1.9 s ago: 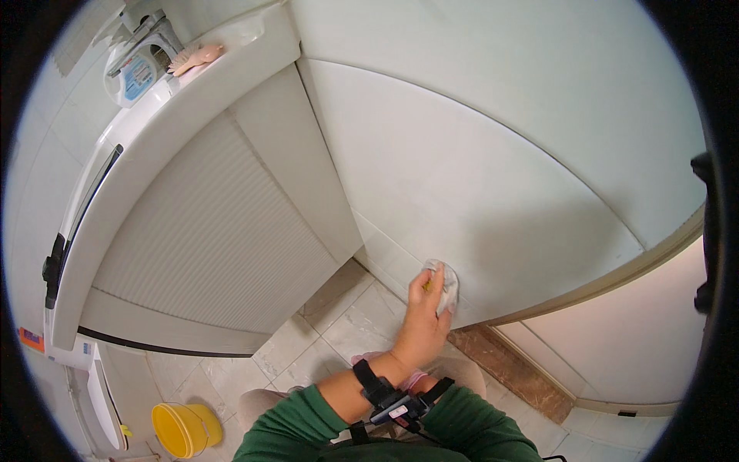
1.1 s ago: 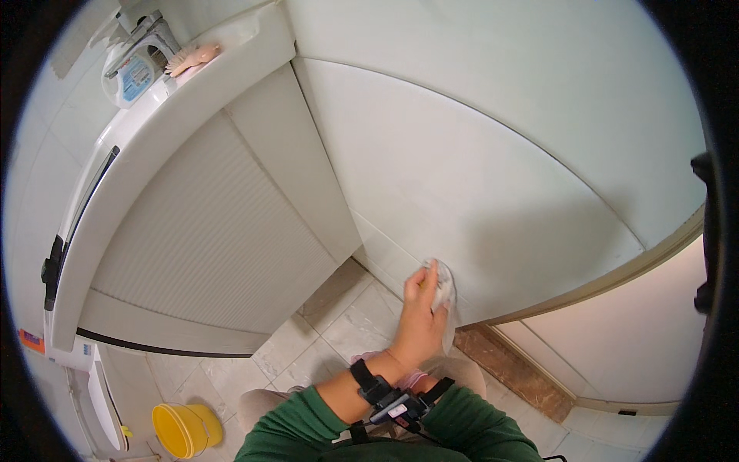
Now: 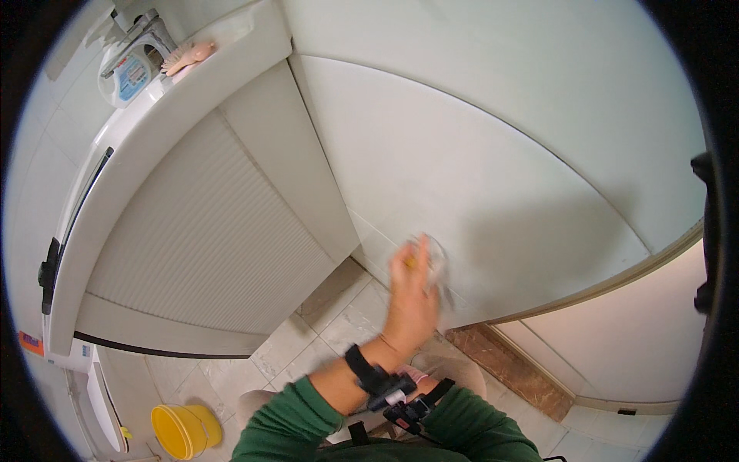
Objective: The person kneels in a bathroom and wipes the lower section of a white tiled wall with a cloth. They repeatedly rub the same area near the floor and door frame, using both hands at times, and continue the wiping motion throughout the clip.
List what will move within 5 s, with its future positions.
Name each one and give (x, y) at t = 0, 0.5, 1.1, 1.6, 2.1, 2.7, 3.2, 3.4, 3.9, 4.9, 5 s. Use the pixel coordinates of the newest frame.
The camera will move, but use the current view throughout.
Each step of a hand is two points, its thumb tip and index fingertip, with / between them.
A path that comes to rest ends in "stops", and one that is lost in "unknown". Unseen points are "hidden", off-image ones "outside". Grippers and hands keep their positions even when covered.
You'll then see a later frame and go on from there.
gray and yellow cleaning cloth: (434, 262) (360, 215) (380, 195) (454, 182) (516, 244) (527, 229) (534, 224) (539, 219) (530, 232) (495, 195) (435, 153)
left hand: (427, 283)/(417, 234) (372, 223)/(341, 187) (393, 221)/(365, 168) (467, 246)/(491, 187) (536, 294)/(584, 278) (539, 283)/(589, 252) (537, 286)/(588, 252) (540, 285)/(593, 248) (536, 287)/(591, 258) (488, 250)/(536, 210) (437, 197)/(437, 122)

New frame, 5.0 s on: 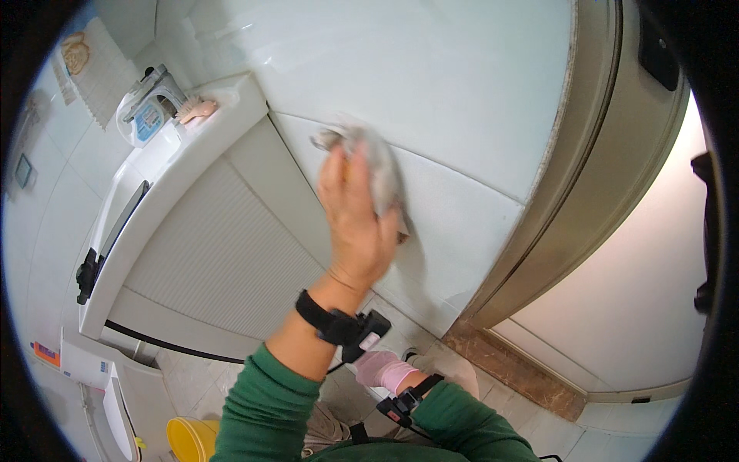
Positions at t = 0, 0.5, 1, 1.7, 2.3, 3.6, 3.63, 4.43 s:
gray and yellow cleaning cloth: (372, 171) (316, 185) (431, 302) (466, 323) (405, 278) (464, 325) (497, 304) (461, 322)
left hand: (384, 204)/(364, 149) (324, 185)/(296, 163) (406, 274)/(408, 269) (455, 321)/(440, 298) (390, 270)/(380, 256) (384, 344)/(394, 286) (382, 325)/(387, 255) (547, 112)/(577, 5)
right hand: (364, 372)/(360, 368) (360, 376)/(357, 371) (359, 380)/(360, 375) (361, 377)/(362, 373) (356, 377)/(355, 372) (466, 342)/(474, 296) (495, 331)/(513, 275) (462, 315)/(458, 316)

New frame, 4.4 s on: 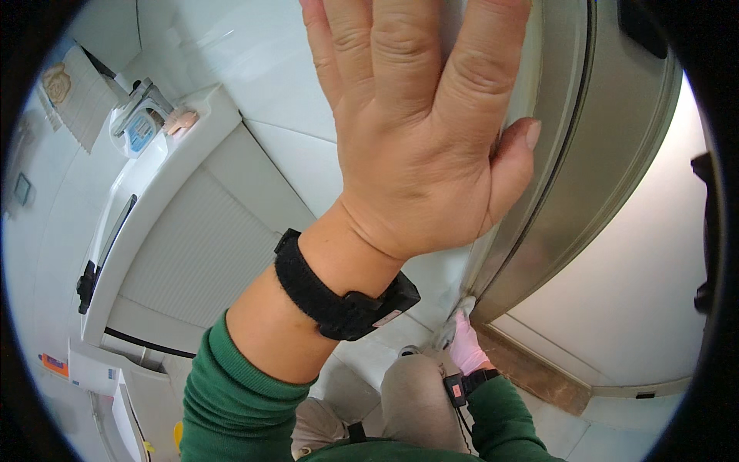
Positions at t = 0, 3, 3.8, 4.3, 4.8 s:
gray and yellow cleaning cloth: (457, 318) (444, 325) (421, 340) (396, 318) (394, 323)
right hand: (458, 311)/(455, 312) (444, 316)/(448, 309) (430, 333)/(428, 330) (425, 307)/(414, 304) (411, 299)/(403, 295)

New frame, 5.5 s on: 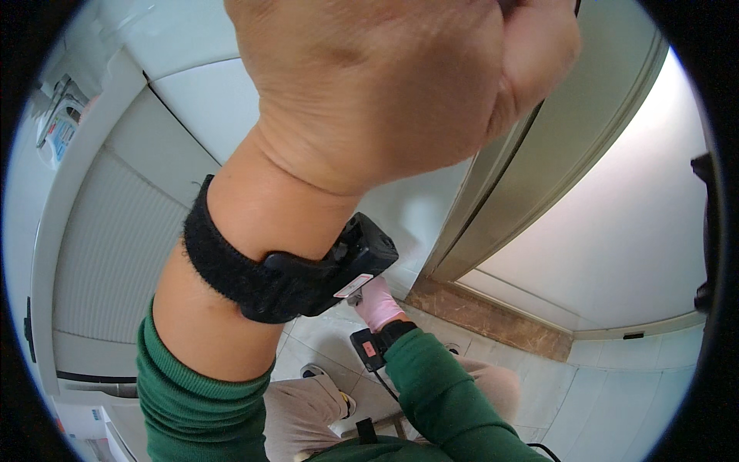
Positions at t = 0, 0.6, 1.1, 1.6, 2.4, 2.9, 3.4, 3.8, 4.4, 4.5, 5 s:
gray and yellow cleaning cloth: (354, 298) (356, 299) (370, 296) (433, 299) (376, 334) (409, 309) (405, 307) (409, 311) (404, 296) (430, 298) (299, 238)
right hand: (358, 278)/(356, 273) (354, 264)/(344, 261) (392, 277)/(380, 272) (438, 293)/(430, 286) (393, 349)/(409, 307) (412, 342)/(423, 331) (408, 342)/(420, 333) (406, 345)/(417, 335) (407, 347)/(415, 324) (408, 350)/(414, 334) (409, 346)/(418, 320)

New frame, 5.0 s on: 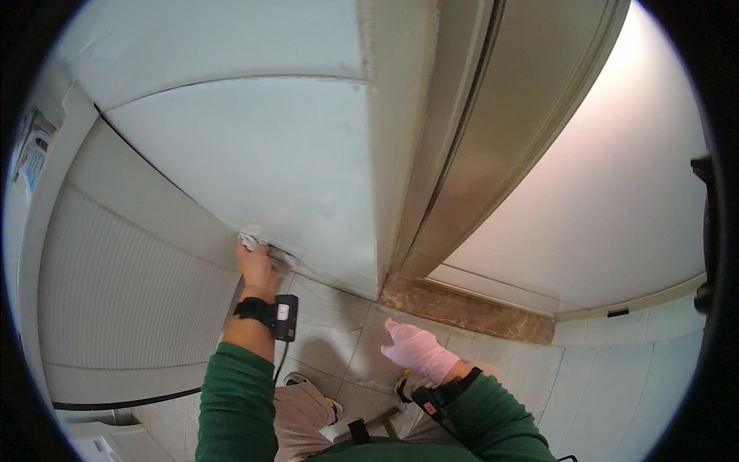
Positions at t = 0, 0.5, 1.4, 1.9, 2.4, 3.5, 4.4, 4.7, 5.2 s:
gray and yellow cleaning cloth: (264, 248) (365, 293) (370, 297) (338, 290) (332, 284) (296, 254) (304, 256) (302, 254) (317, 261)
left hand: (272, 247)/(256, 232) (351, 284)/(341, 265) (362, 297)/(347, 276) (330, 286)/(320, 270) (328, 281)/(319, 264) (305, 262)/(273, 236) (310, 280)/(286, 234) (297, 274)/(271, 228) (305, 278)/(286, 232)
right hand: (384, 347)/(390, 319) (382, 349)/(388, 323) (372, 350)/(376, 322) (367, 348)/(371, 321) (358, 354)/(359, 326) (364, 356)/(365, 328) stops

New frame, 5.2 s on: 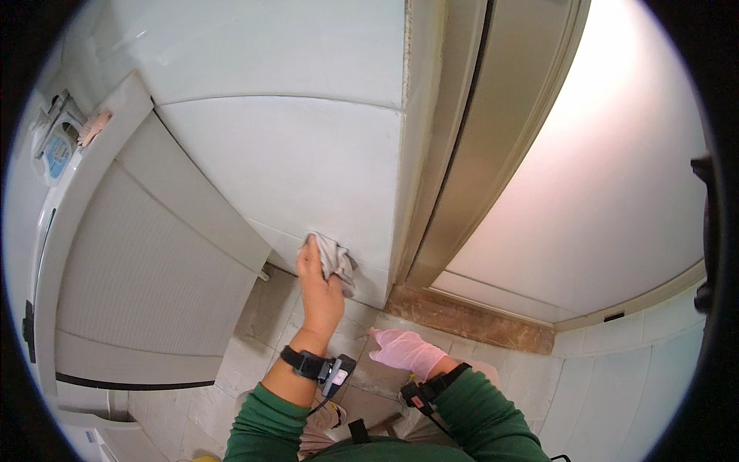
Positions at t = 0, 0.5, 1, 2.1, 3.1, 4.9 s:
gray and yellow cleaning cloth: (334, 260) (326, 255) (310, 248) (342, 233) (328, 189) (348, 181)
left hand: (322, 275)/(308, 233) (322, 277)/(305, 233) (309, 269)/(290, 227) (337, 252)/(316, 201) (344, 211)/(369, 163) (340, 187)/(366, 137)
right hand: (374, 355)/(376, 332) (374, 355)/(375, 331) (372, 355)/(373, 332) (382, 350)/(386, 335) (404, 362)/(406, 344) (399, 361)/(403, 347)

